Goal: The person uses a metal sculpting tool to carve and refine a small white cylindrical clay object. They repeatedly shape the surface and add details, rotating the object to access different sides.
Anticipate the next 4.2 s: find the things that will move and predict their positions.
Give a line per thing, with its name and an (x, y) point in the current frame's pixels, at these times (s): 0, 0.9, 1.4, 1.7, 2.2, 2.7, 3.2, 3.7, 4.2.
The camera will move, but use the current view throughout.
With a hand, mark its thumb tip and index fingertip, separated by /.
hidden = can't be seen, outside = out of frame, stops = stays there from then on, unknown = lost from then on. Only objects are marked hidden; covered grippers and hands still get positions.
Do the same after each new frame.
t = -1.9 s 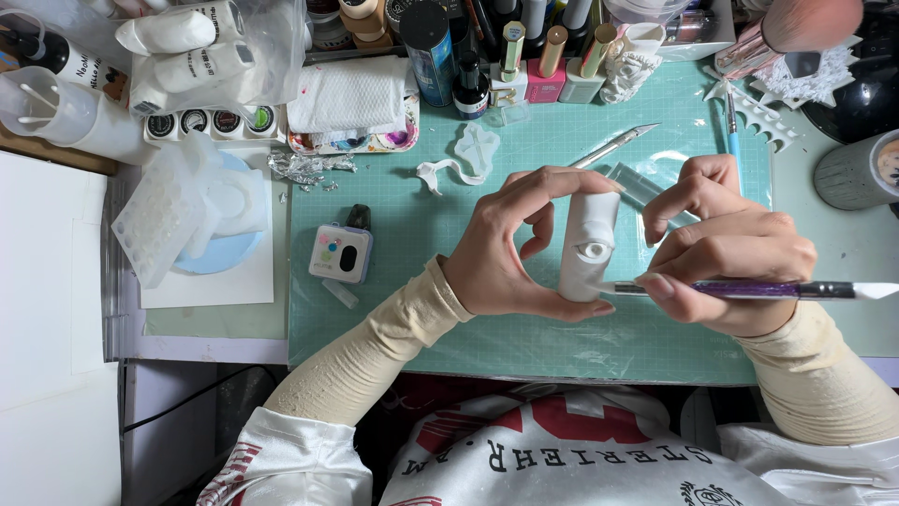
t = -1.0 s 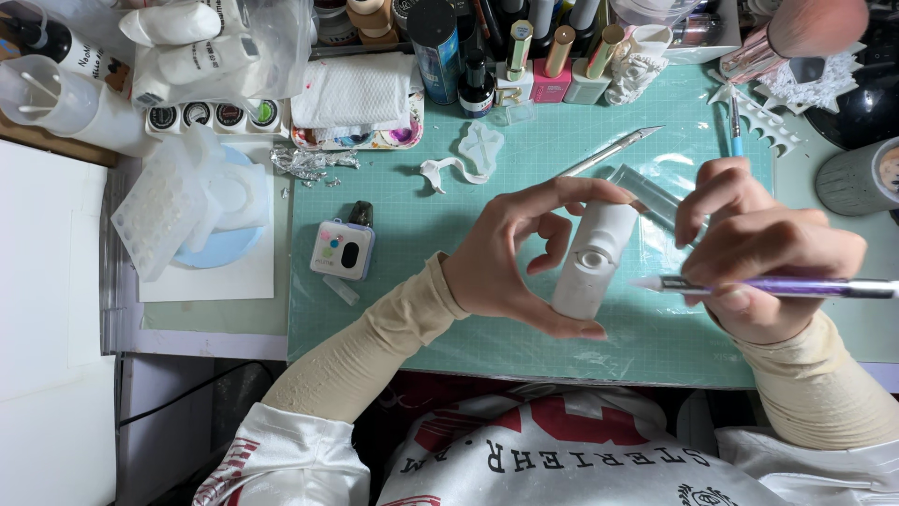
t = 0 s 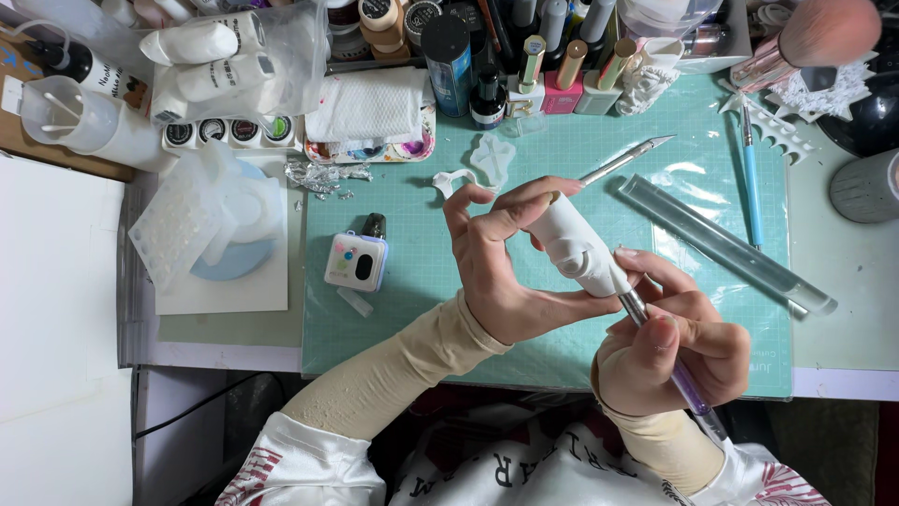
white clay cylinder with sculpted eye: (576, 246) (574, 245) (546, 211) (532, 199) (542, 203) (554, 196) (552, 192) stops
purple silicone-tipped sculpting pen: (671, 363) (652, 360) (712, 272) (606, 240) (521, 208) stops
left hand: (625, 300)/(540, 210) (622, 298)/(537, 211) (605, 244)/(513, 162) (599, 236)/(497, 142) (604, 241)/(504, 146) (609, 239)/(529, 135) (610, 236)/(529, 132) stops
right hand: (665, 325)/(671, 322) (642, 313)/(658, 320) (677, 244)/(689, 223) (628, 255)/(622, 218) (592, 202)/(565, 177) outside outside outside outside

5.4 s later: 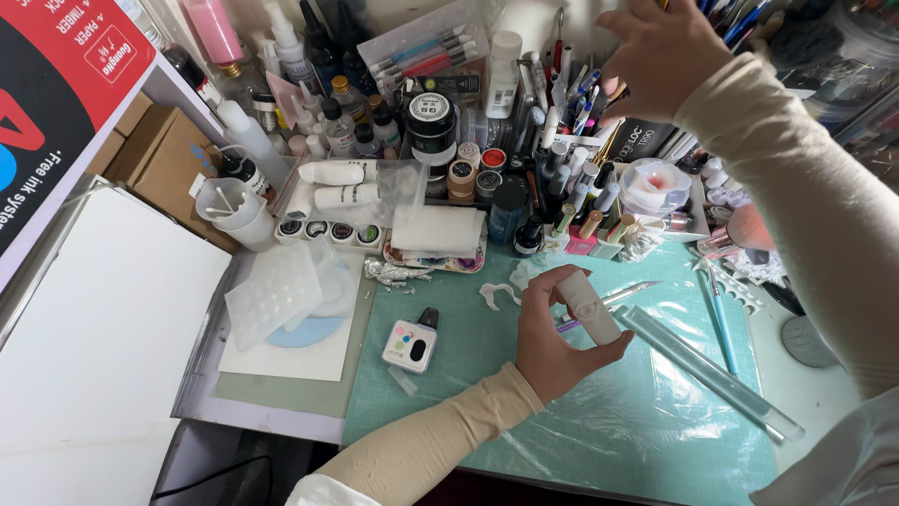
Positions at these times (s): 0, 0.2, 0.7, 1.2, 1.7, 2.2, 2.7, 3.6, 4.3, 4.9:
white clay cylinder with sculpted eye: (589, 309) (589, 307) (585, 303) (587, 306) (584, 331) (604, 355) (628, 388) (616, 391) (614, 394) (613, 398)
red-handled metal sculpting tool: hidden hidden hidden (632, 49) (692, 134) (740, 238) (763, 288) (746, 417) (735, 426) (734, 435)
left hand: (627, 340)/(573, 270) (627, 339)/(570, 269) (624, 336)/(566, 266) (627, 338)/(568, 269) (609, 394)/(585, 286) (603, 421)/(617, 313) (630, 456)/(633, 346) (637, 456)/(616, 360) (632, 456)/(617, 359) (630, 462)/(616, 366)
right hand: (601, 127)/(609, 91) (578, 145)/(585, 116) (570, 93)/(577, 88) outside (786, 66)/(771, 75) (844, 185)/(837, 192) (719, 294)/(708, 308) (696, 394)/(703, 407) (672, 405)/(686, 411) (671, 417)/(687, 421)

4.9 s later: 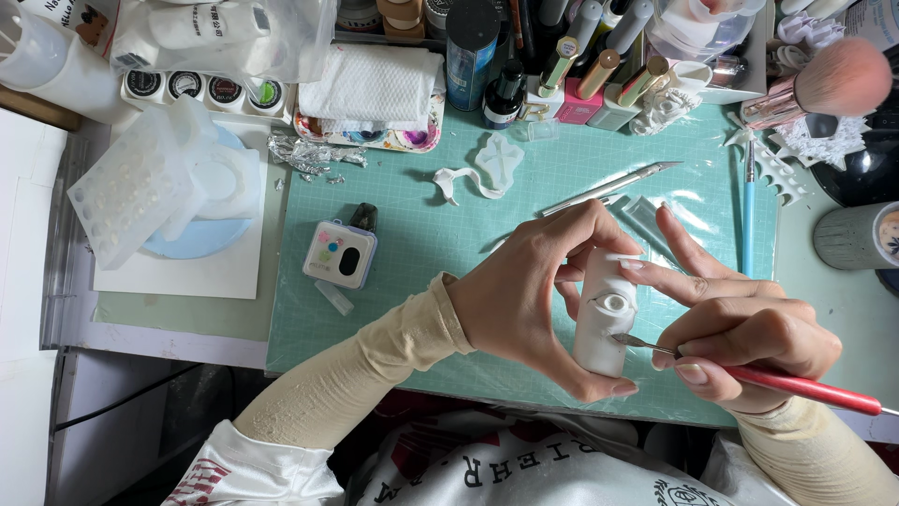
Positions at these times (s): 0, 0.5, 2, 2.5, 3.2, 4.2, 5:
white clay cylinder with sculpted eye: (605, 312) (607, 305) (608, 302) (610, 299) (605, 294) stops
red-handled metal sculpting tool: (775, 381) (790, 378) (776, 388) (783, 385) (775, 393) (753, 401) (754, 398)
left hand: (613, 397)/(618, 267) (618, 388)/(620, 261) (623, 381)/(618, 248) (626, 375)/(617, 241) (625, 361)/(618, 231) (618, 346)/(612, 224) (611, 347)/(614, 224)
right hand: (685, 348)/(703, 346) (704, 359)/(714, 354) (684, 342)/(712, 354) (693, 327)/(713, 341) (671, 328)/(698, 350) (655, 322)/(679, 350) (649, 320)/(674, 346)

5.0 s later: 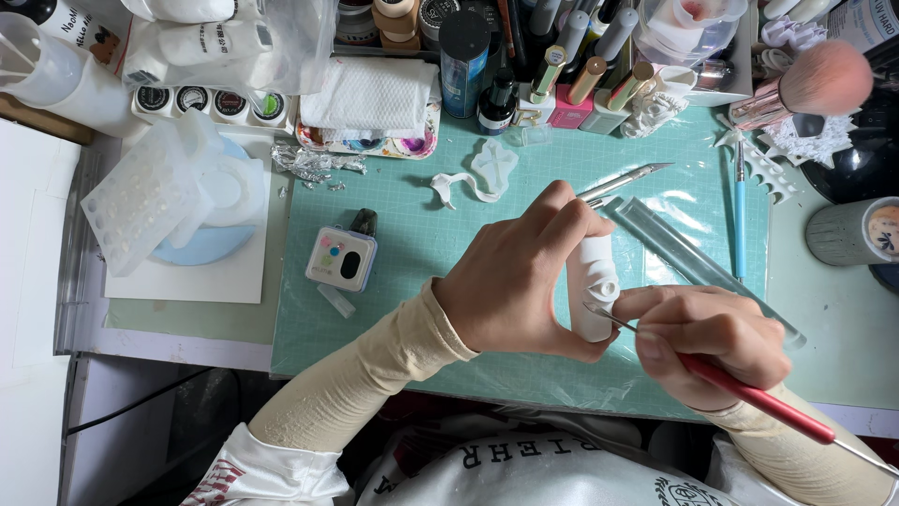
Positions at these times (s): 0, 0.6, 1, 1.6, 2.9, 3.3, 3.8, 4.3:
white clay cylinder with sculpted eye: (591, 287) (588, 285) (604, 290) (622, 320) (623, 325) (623, 320) (616, 315) (614, 292)
red-handled metal sculpting tool: (742, 389) (729, 399) (804, 369) (806, 352) (797, 369) (800, 379) (780, 377) (805, 296)
left hand: (603, 343)/(601, 222) (599, 336)/(597, 223) (618, 366)/(615, 234) (608, 399)/(647, 276) (609, 403)/(646, 281) (607, 400)/(646, 276) (604, 396)/(639, 270) (611, 375)/(641, 239)
right hand: (639, 316)/(663, 340) (630, 316)/(660, 345) (725, 336)/(736, 337) (721, 331)/(734, 328) (719, 333)/(730, 343) (722, 344)/(730, 353) (697, 333)/(712, 347) (747, 265)/(746, 301)

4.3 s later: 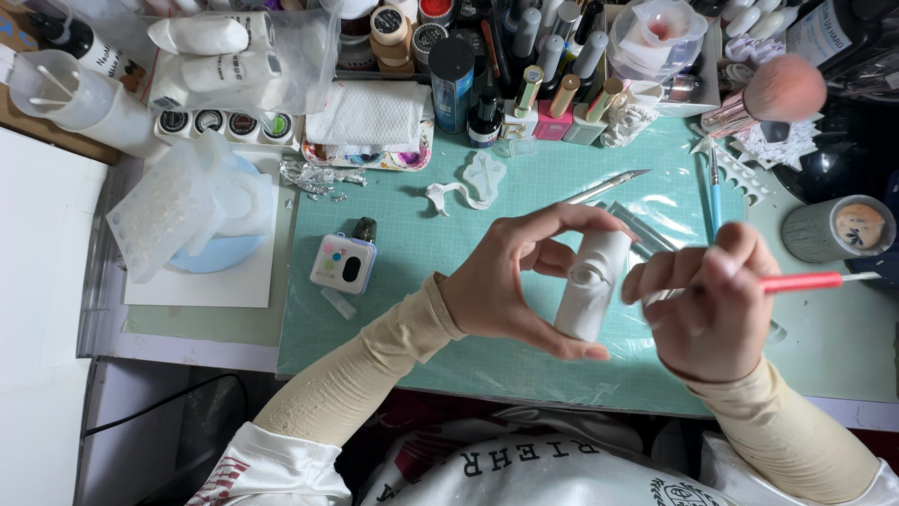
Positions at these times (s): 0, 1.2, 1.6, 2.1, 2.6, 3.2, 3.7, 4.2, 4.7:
white clay cylinder with sculpted eye: (591, 285) (566, 268) (513, 156) (495, 164) (545, 185) (540, 205) (587, 320) stops
purple silicone-tipped sculpting pen: (544, 225) (544, 225) (544, 225) (544, 225) (636, 223) (828, 218) (746, 322) (702, 370) (715, 375)
red-handled metal sculpting tool: (766, 285) (800, 203) (696, 204) (674, 194) (652, 186) stops
left hand: (591, 362)/(614, 236) (566, 317)/(608, 233) (500, 169)/(543, 120) (504, 152)/(504, 132) (564, 259)/(551, 115) (570, 285)/(558, 142) (583, 388)/(623, 279) (580, 395)/(620, 283) (576, 396)/(618, 284)
right hand: (713, 259)/(716, 293) (757, 160)/(728, 209) (704, 192)/(702, 171) (639, 198)/(636, 183) (594, 238)/(582, 209) (746, 194)/(755, 183) (673, 319)/(686, 319) (623, 335)/(649, 329) (617, 334)/(648, 341)

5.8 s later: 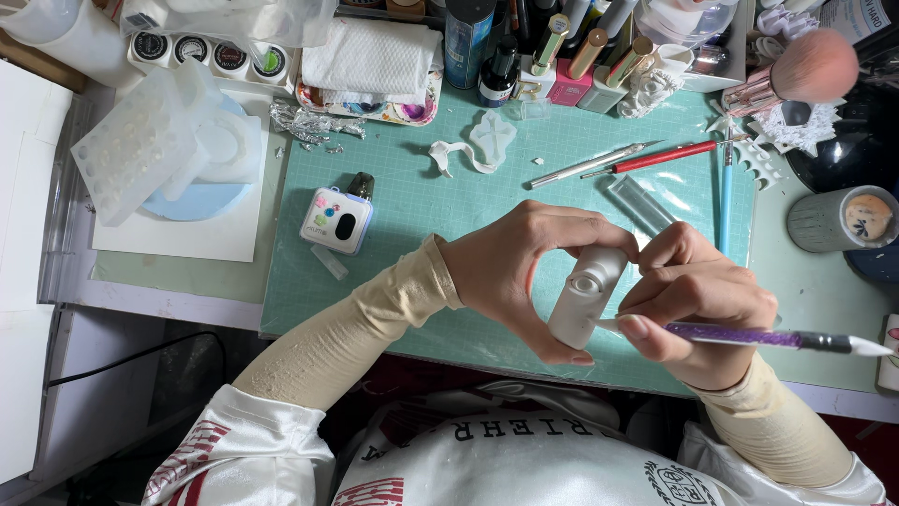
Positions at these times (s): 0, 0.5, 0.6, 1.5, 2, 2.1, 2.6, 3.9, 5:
white clay cylinder with sculpted eye: (587, 295) (586, 295) (584, 295) (585, 210) (604, 207) (645, 202) (648, 225) (631, 238) (609, 231)
purple silicone-tipped sculpting pen: (742, 336) (731, 337) (730, 336) (654, 313) (697, 266) (746, 248) (735, 251) (726, 247) (697, 246)
left hand: (576, 362)/(631, 259) (577, 358)/(624, 259) (576, 357)/(628, 256) (630, 246)/(578, 132) (649, 246)/(603, 134) (647, 267)/(619, 156) (624, 257)/(603, 207) (597, 257)/(607, 219) (581, 245)/(586, 208)
right hand: (621, 315)/(648, 325) (610, 315)/(641, 324) (602, 316)/(633, 326) (575, 274)/(659, 267) (620, 234)/(668, 221) (708, 203)/(721, 190) (697, 207)/(718, 167) (684, 202)/(673, 166) (644, 217)/(615, 184)

